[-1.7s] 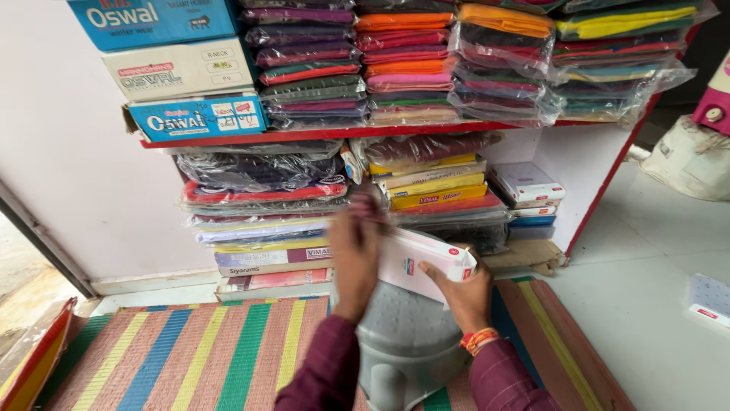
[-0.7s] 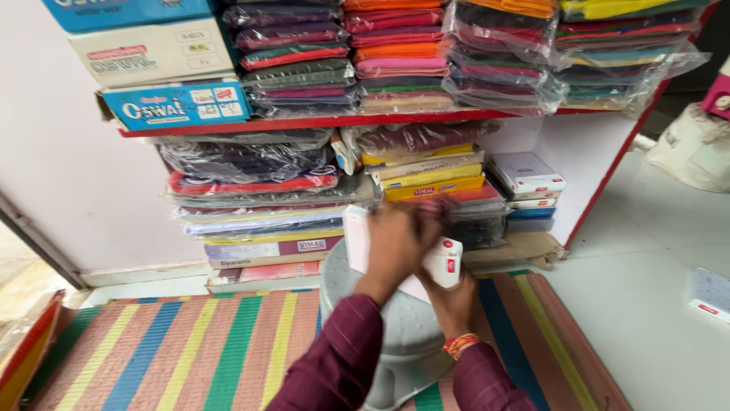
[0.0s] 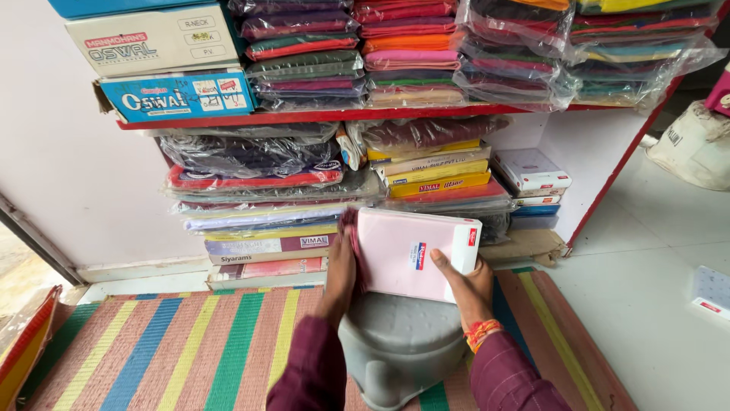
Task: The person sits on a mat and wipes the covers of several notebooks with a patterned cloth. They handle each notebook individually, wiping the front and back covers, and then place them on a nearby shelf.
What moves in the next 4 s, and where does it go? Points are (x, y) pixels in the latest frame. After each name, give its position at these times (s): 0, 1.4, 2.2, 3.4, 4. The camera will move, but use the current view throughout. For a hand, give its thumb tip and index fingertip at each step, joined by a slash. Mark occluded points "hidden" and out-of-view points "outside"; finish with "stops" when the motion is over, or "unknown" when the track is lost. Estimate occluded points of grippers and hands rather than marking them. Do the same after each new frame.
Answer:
flat pink and white box: (416, 256) (397, 273) (399, 264) (397, 268) (404, 258)
maroon patterned cloth: (350, 234) (416, 259) (438, 271) (438, 266) (337, 277)
left hand: (346, 230)/(350, 230) (422, 269)/(417, 252) (438, 287)/(431, 266) (439, 278)/(429, 255) (348, 286)/(346, 269)
right hand: (432, 255)/(439, 245) (418, 309)/(441, 274) (415, 295)/(449, 265) (425, 290)/(447, 265) (430, 288)/(448, 269)

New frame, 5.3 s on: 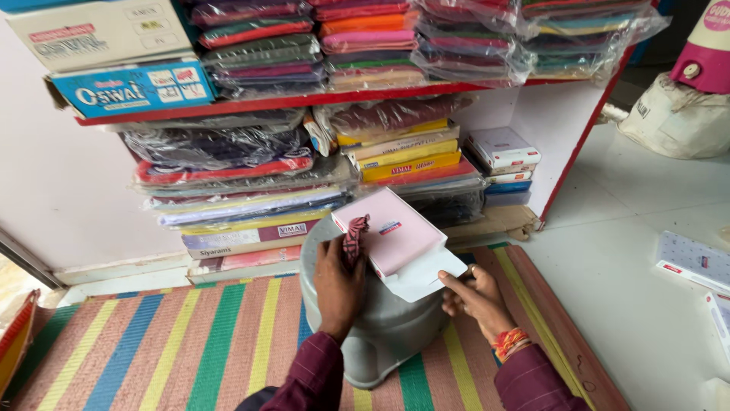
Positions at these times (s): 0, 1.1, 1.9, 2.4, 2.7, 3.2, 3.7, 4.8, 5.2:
maroon patterned cloth: (355, 237) (422, 271) (457, 260) (446, 278) (444, 279) (359, 199) (372, 245) (398, 224) (376, 199)
left hand: (362, 255)/(345, 236) (410, 281)/(411, 268) (444, 280)/(448, 252) (426, 291)/(436, 269) (431, 299)/(438, 269) (362, 218)/(354, 200) (363, 270)/(359, 241) (403, 242)/(407, 225) (385, 208)/(391, 195)
right hand: (441, 276)/(448, 279) (453, 270)/(445, 277) (455, 271)/(445, 273) (455, 273)/(444, 273) (459, 271)/(449, 273) (448, 270)/(460, 242) (422, 272)/(428, 251) (417, 272)/(431, 264) (417, 268)/(435, 265)

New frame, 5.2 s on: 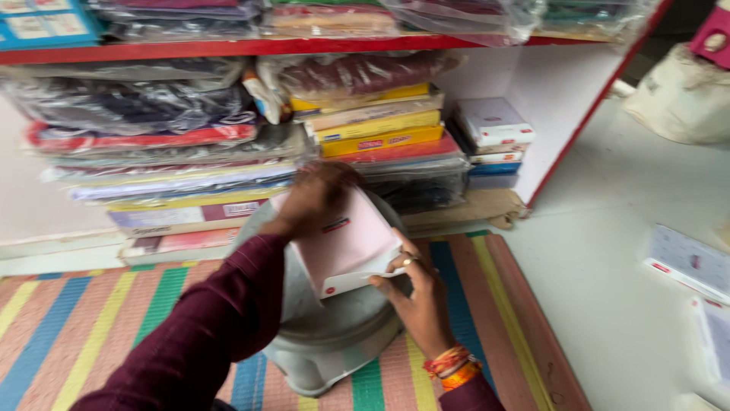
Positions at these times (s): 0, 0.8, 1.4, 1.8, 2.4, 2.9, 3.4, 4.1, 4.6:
flat pink and white box: (340, 237) (303, 239) (294, 237) (287, 238) (297, 234) (292, 242) (298, 252) (306, 267) (301, 277)
maroon patterned cloth: (333, 183) (341, 225) (369, 215) (340, 200) (275, 181) (197, 247) (248, 246) (229, 306) (222, 309)
left hand: (344, 195)/(353, 178) (340, 245)/(343, 221) (363, 218)/(369, 212) (345, 209)/(355, 201) (284, 185)/(284, 181) (203, 236)/(212, 241) (273, 259)/(243, 230) (246, 310)/(259, 261) (243, 334)/(262, 282)
right hand: (372, 276)/(395, 274) (355, 231)/(367, 224) (348, 245)/(368, 224) (338, 239)/(363, 229) (340, 235)/(362, 230) (342, 237)/(364, 231) (361, 230)/(376, 242) (344, 292)/(337, 253) (337, 362)/(330, 277)

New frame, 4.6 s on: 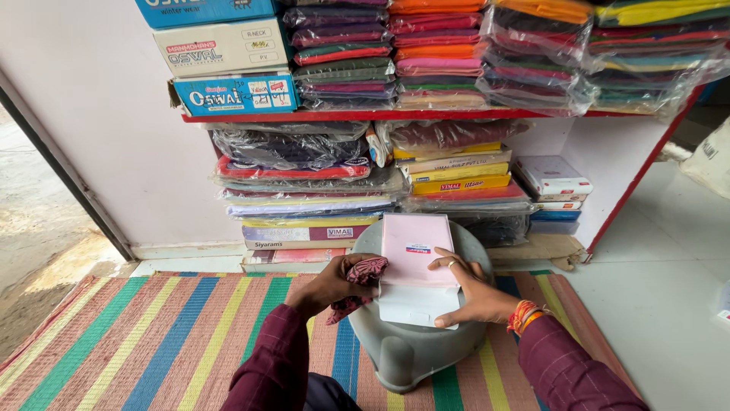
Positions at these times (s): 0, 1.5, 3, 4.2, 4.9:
flat pink and white box: (417, 260) (419, 256) (416, 249) stops
maroon patterned cloth: (358, 281) (327, 301) stops
left hand: (375, 297)/(385, 266) (417, 300)/(411, 280) (410, 267)/(406, 270) (405, 260)/(406, 255) (328, 277)/(327, 272)
right hand: (439, 327)/(431, 269) (446, 269)/(433, 273) (424, 273)/(431, 265) (426, 259)/(433, 257) (428, 256)/(449, 250)

